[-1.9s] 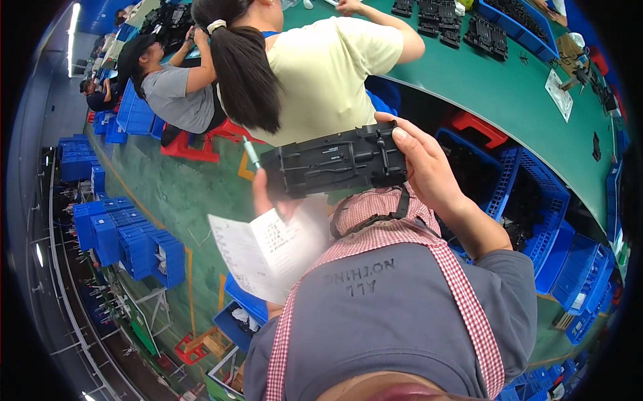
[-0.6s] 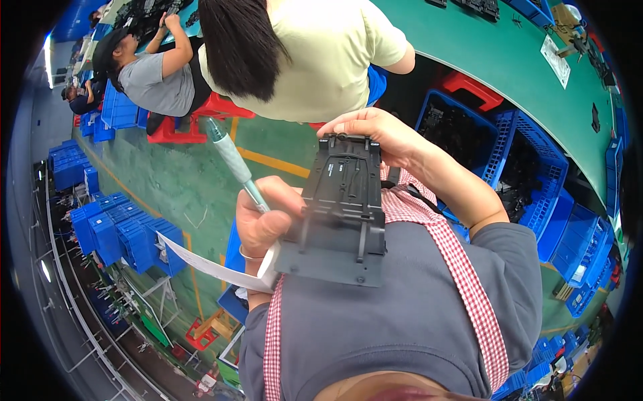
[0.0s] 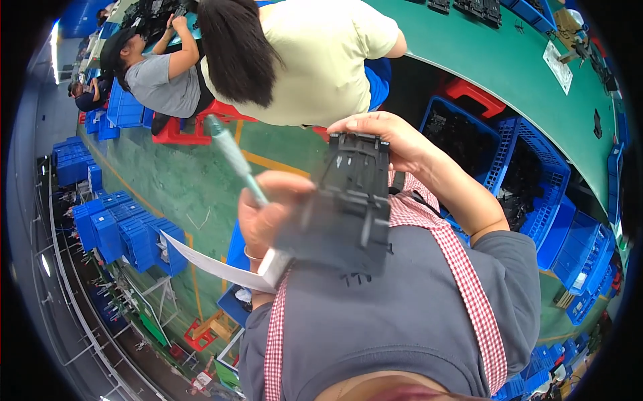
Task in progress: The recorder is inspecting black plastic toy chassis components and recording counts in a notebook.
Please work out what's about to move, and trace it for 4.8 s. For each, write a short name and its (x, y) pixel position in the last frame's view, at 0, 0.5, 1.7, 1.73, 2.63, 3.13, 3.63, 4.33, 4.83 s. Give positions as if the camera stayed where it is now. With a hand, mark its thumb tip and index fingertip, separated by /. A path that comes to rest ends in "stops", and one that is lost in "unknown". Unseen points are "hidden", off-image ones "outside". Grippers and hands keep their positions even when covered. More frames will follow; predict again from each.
mint green pen: (235, 160) (225, 145) (329, 97) (346, 96) outside outside outside outside outside
folded white paper record sheet: (231, 269) (250, 238) (257, 190) (265, 181) outside outside outside stops
black plastic toy chassis: (345, 200) (311, 155) (470, 64) (474, 67) (475, 14) stops
black plastic toy chassis: (476, 1) (476, 1) (476, 1) (476, 1) (476, 1) (468, 0) outside outside outside
left hand: (271, 206)/(295, 181) (243, 153)/(256, 147) (331, 121)/(349, 117) (353, 121)/(367, 120) outside outside outside outside outside
right hand: (352, 123)/(336, 130) (373, 138)/(358, 99) (482, 104)/(479, 96) (485, 106)/(484, 101) (493, 21)/(500, 28) outside outside stops

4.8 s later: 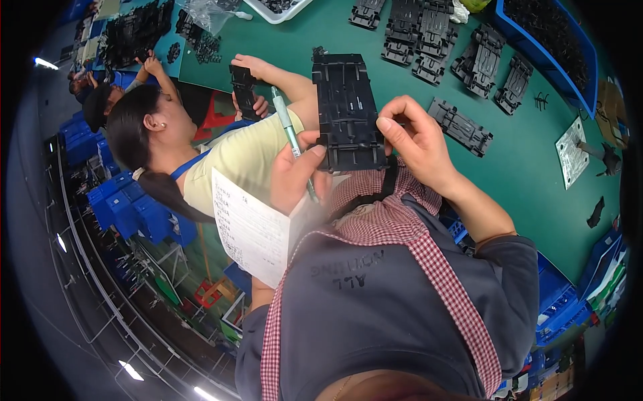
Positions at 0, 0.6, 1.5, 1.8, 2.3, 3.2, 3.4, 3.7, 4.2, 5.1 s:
mint green pen: (289, 133) (291, 127) (374, 112) (363, 96) (370, 107) (369, 109) (374, 113) (366, 115) (378, 122) (365, 88)
folded white paper record sheet: (256, 229) (257, 223) (303, 185) (301, 176) (306, 179) (301, 176) (304, 175) (296, 183) stops
black plastic toy chassis: (348, 112) (355, 110) (467, 94) (411, 103) (412, 148) (408, 147) (416, 141) (424, 116) (469, 84) (423, 113)
left hand: (319, 149)/(327, 139) (320, 147)/(328, 138) (389, 109)/(402, 110) (385, 96)/(387, 107) (393, 110)/(386, 132) (389, 110)/(380, 128) (393, 108)/(394, 132) (381, 110)/(396, 120) (392, 137)/(408, 127) (388, 111)/(409, 100)
right hand: (382, 122)/(383, 122) (407, 90)/(390, 98) (498, 127)/(483, 112) (457, 157)/(442, 134) (443, 147)/(416, 155) (439, 142)/(412, 148) (440, 132)/(418, 132) (459, 99)/(438, 100) (468, 114)/(474, 123) (432, 136)/(436, 138)

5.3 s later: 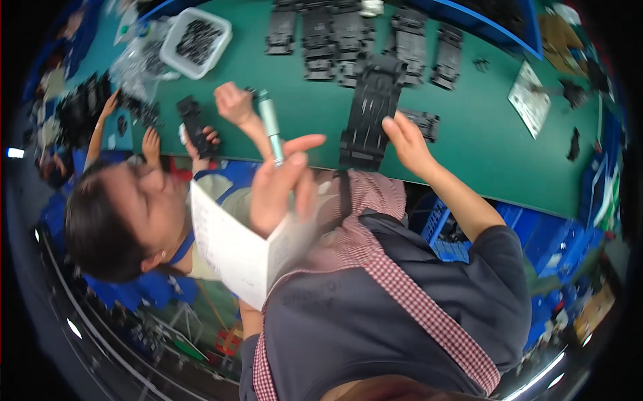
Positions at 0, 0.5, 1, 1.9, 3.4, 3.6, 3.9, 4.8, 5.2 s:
mint green pen: (273, 135) (294, 147) (296, 154) hidden (311, 148) (308, 149) stops
folded white paper record sheet: (243, 244) (257, 238) (265, 238) hidden (274, 224) (274, 225) (275, 227) (276, 222) (270, 226)
black plastic toy chassis: (422, 125) (422, 125) (422, 125) (422, 125) (470, 108) (469, 95) (497, 92) hidden hidden
black plastic toy chassis: (373, 112) (420, 127) (426, 95) (453, 98) (479, 106) (478, 92) (503, 89) (474, 68) (476, 72)
left hand: (295, 156)/(320, 141) (312, 156)/(337, 150) (311, 161)/(337, 152) unknown
right hand: (391, 122)/(394, 129) (431, 130)/(432, 125) (431, 88)/(424, 84) (464, 90)/(455, 91) (486, 110)/(478, 109) (485, 95)/(477, 95) (505, 92)/(501, 91) (480, 57)/(481, 52) (445, 57)/(454, 61)

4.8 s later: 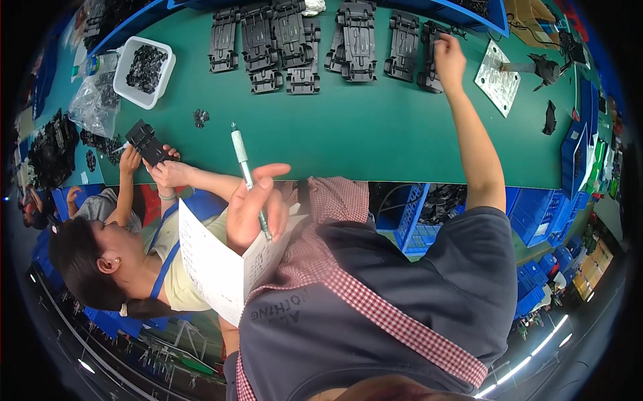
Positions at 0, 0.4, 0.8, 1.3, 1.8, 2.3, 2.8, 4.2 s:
mint green pen: (248, 177) (246, 182) (244, 188) (246, 191) (239, 197) (225, 194) (218, 201) (227, 208)
folded white paper record sheet: (231, 261) (227, 264) (225, 270) (228, 275) (227, 278) (223, 279) (223, 280) (220, 294)
black plastic toy chassis: (433, 57) (427, 68) stops
black plastic toy chassis: (402, 46) (402, 47) (401, 55) (255, 180) (237, 194) (288, 209) (240, 186) (255, 198)
left hand: (264, 181)/(289, 170) (261, 185)/(285, 172) (260, 189)/(285, 176) (264, 191)/(272, 179) (256, 196)/(270, 183) (232, 193)/(258, 180) (243, 200)/(242, 191) (257, 219)/(261, 215)
right hand: (441, 42)/(442, 36) (403, 45)/(414, 49) (421, 37)/(421, 47) (295, 115)/(295, 127) (290, 116)/(285, 126) (319, 139)/(319, 144) (320, 126)/(295, 147) (305, 121)/(292, 137)

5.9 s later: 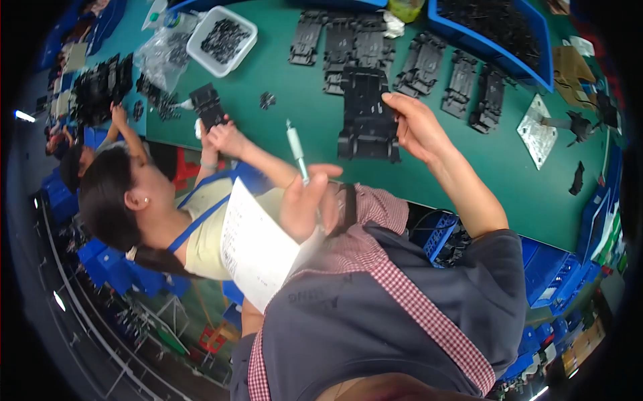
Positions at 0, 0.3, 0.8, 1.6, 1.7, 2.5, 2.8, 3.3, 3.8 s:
mint green pen: (300, 162) (291, 165) (289, 165) (310, 161) (303, 158) (276, 149) (276, 154) (272, 156) (270, 159)
folded white paper record sheet: (263, 247) (258, 246) (259, 248) (250, 251) stops
black plastic toy chassis: (368, 114) (351, 130) (349, 121) (399, 175) (394, 172) (329, 134) (326, 140) (323, 141) (322, 146)
left hand: (318, 176)/(337, 174) (308, 177)/(322, 167) (303, 175)/(321, 164) (323, 171)/(331, 182) (314, 165)/(329, 172) (303, 171)/(311, 150) (300, 168)/(306, 156) stops
right hand: (390, 95)/(390, 108) (372, 106)/(372, 120) (377, 103)/(377, 116) (416, 148)/(393, 151) (413, 142)/(393, 142) (355, 111)/(342, 103) (352, 115)/(335, 109) unknown

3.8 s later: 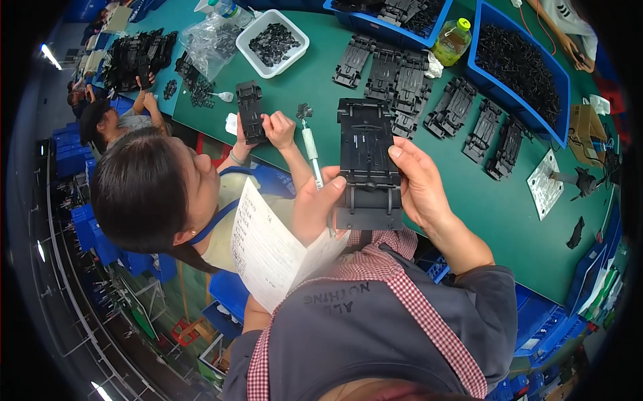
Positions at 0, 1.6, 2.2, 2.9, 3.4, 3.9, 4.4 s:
mint green pen: (315, 165) (340, 178) (339, 176) (342, 174) (336, 184) (309, 174) (314, 171)
folded white paper record sheet: (276, 247) (296, 246) (297, 245) (285, 240) (279, 249) (276, 243) (268, 247)
black plastic toy chassis: (368, 163) (485, 125) stops
black plastic toy chassis: (451, 107) (451, 107) (455, 108) (399, 133) (362, 68) (368, 106) (420, 185)
left hand: (340, 178)/(347, 169) (356, 193)/(374, 185) (356, 190)/(373, 182) (357, 180)/(369, 166) (351, 188)/(366, 171) (325, 178)/(339, 162) (335, 188)/(344, 191)
right hand: (395, 148)/(380, 141) (472, 124)/(476, 116) (455, 104)/(472, 107) (420, 127)/(410, 122) (375, 61)/(374, 69) (390, 109)/(386, 118) (411, 186)/(404, 169)

